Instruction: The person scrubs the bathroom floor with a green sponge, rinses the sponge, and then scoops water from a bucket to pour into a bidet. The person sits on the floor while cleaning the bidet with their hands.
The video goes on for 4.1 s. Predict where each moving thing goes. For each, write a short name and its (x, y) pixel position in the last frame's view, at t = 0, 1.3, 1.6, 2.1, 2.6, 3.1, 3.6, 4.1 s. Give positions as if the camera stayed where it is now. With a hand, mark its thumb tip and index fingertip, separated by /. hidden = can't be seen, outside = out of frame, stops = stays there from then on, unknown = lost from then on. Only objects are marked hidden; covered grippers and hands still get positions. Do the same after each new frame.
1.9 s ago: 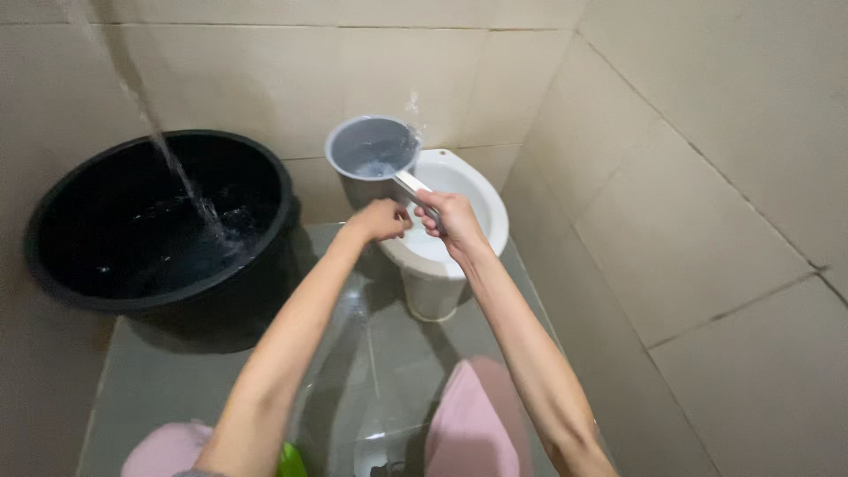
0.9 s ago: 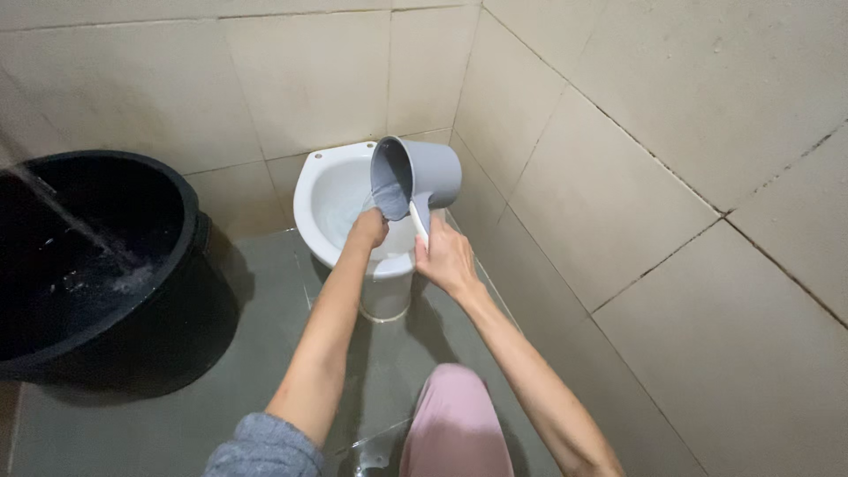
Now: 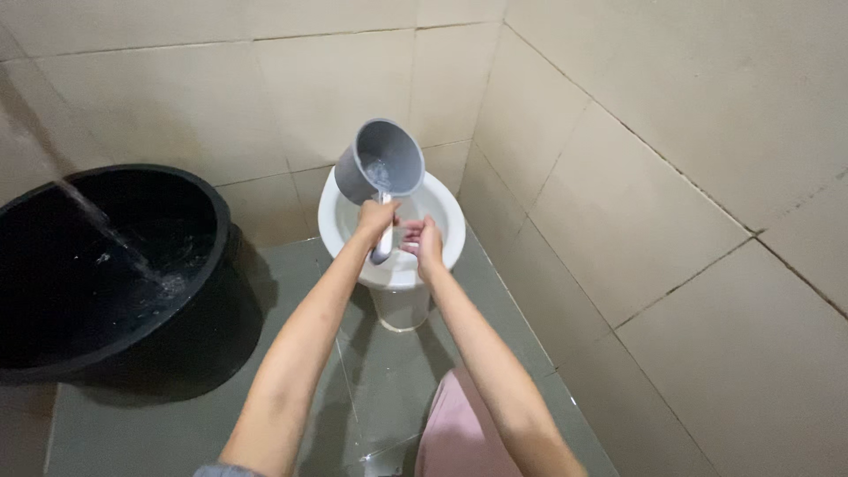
gray plastic water dipper: (380, 164) (313, 133) (91, 187) (50, 279) (101, 273) (86, 280) (58, 295) (51, 283)
left hand: (398, 201)/(395, 215) (322, 200)/(299, 184) (171, 195)/(195, 211) (118, 269)/(136, 294) (138, 308)/(123, 268) (137, 286)/(125, 276) (139, 276)/(136, 271) (243, 241)/(226, 228)
right hand: (419, 219)/(409, 221) (371, 237)/(390, 200) (242, 231)/(257, 198) (171, 291)/(174, 271) (179, 286)/(162, 262) (157, 279)/(161, 272) (162, 280)/(170, 251) (255, 263)/(248, 230)

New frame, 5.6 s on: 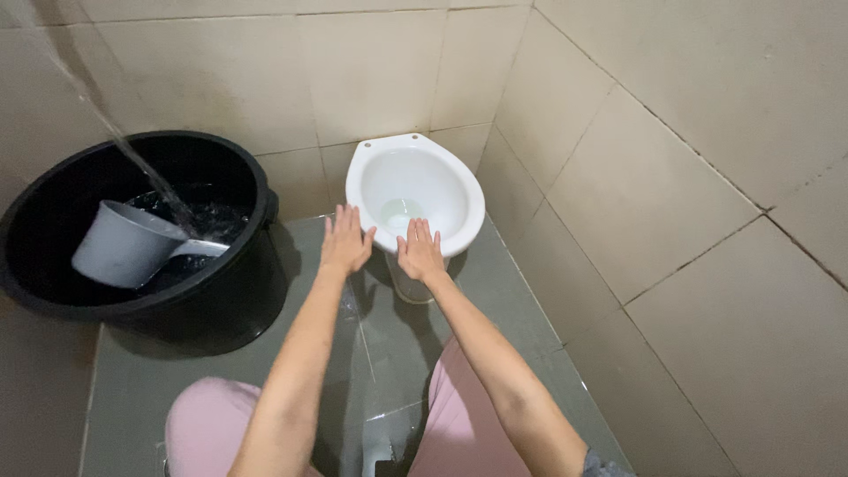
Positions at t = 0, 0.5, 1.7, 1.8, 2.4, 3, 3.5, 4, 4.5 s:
gray plastic water dipper: (130, 245) (130, 245) (162, 235) (163, 246) (183, 186) (361, 158) (465, 158) (469, 137) (356, 121)
left hand: (371, 229)/(351, 204) (107, 252)/(85, 258) (138, 260)/(144, 264) (135, 261)/(143, 261) (127, 263)/(104, 256) (344, 203)/(338, 200) (428, 201)/(425, 197) (429, 210)/(425, 210) (400, 222)/(396, 204)
right hand: (399, 239)/(414, 220) (209, 233)/(212, 203) (199, 257)/(201, 249) (198, 267)/(198, 252) (226, 195)/(231, 198) (395, 163)/(399, 171) (460, 201)/(465, 190) (459, 213)/(459, 183) (377, 203)/(366, 176)

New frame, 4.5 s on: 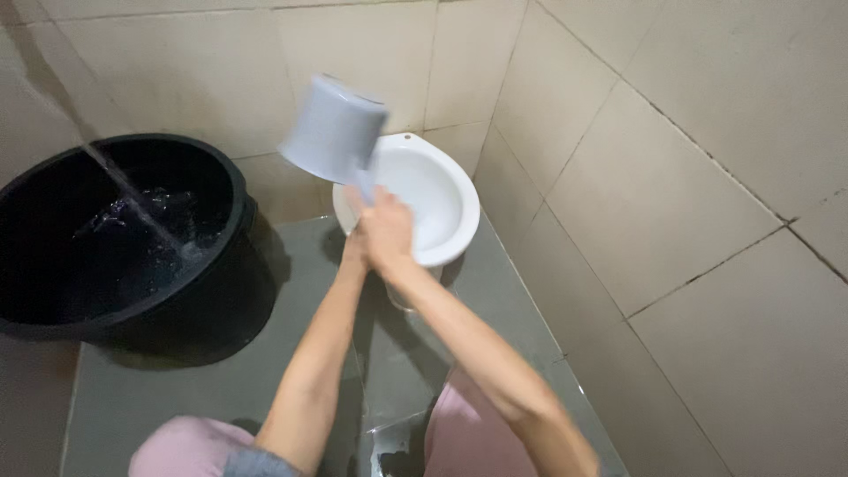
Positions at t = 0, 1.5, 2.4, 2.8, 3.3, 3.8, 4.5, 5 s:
gray plastic water dipper: (335, 131) (169, 231) (169, 231) (169, 231) (121, 238) (114, 225) (172, 252) (172, 252)
left hand: (392, 232)/(388, 213) (293, 262)/(243, 221) (278, 254)/(241, 216) (227, 264)/(192, 247) (181, 255)/(173, 260) (197, 240)/(197, 245) (410, 130)/(409, 132) (406, 177)/(404, 169)
right hand: (362, 215)/(350, 188) (222, 287)/(208, 266) (216, 288)/(200, 263) (233, 229)/(231, 212) (173, 189)/(172, 197) (189, 149)/(212, 169) (409, 138)/(399, 132) (410, 171)/(413, 175)

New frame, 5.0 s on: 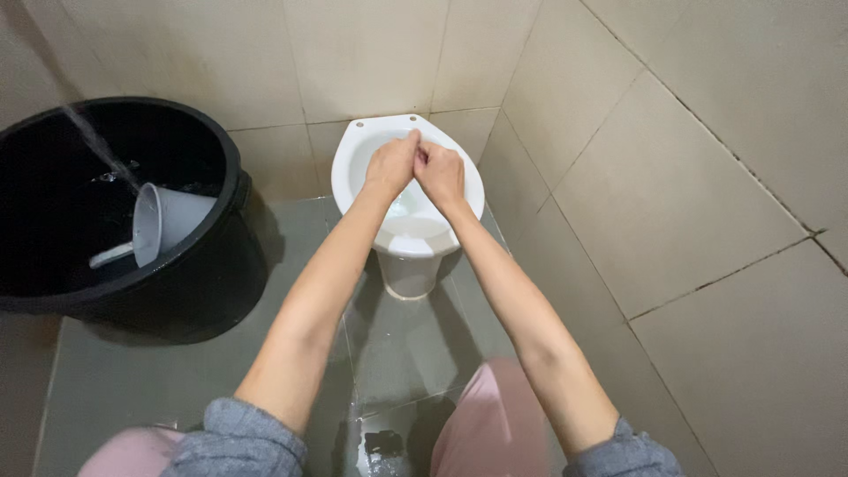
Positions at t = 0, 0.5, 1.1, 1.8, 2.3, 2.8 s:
left hand: (411, 157)/(409, 148) (402, 194)/(388, 193) (390, 166)/(383, 173) (391, 187)/(381, 164) (386, 188)/(369, 158) (385, 186)/(363, 158)
right hand: (416, 152)/(419, 156) (415, 175)/(421, 168) (414, 161)/(418, 171) (395, 190)/(406, 188) (399, 192)/(415, 172) (399, 195)/(415, 176)

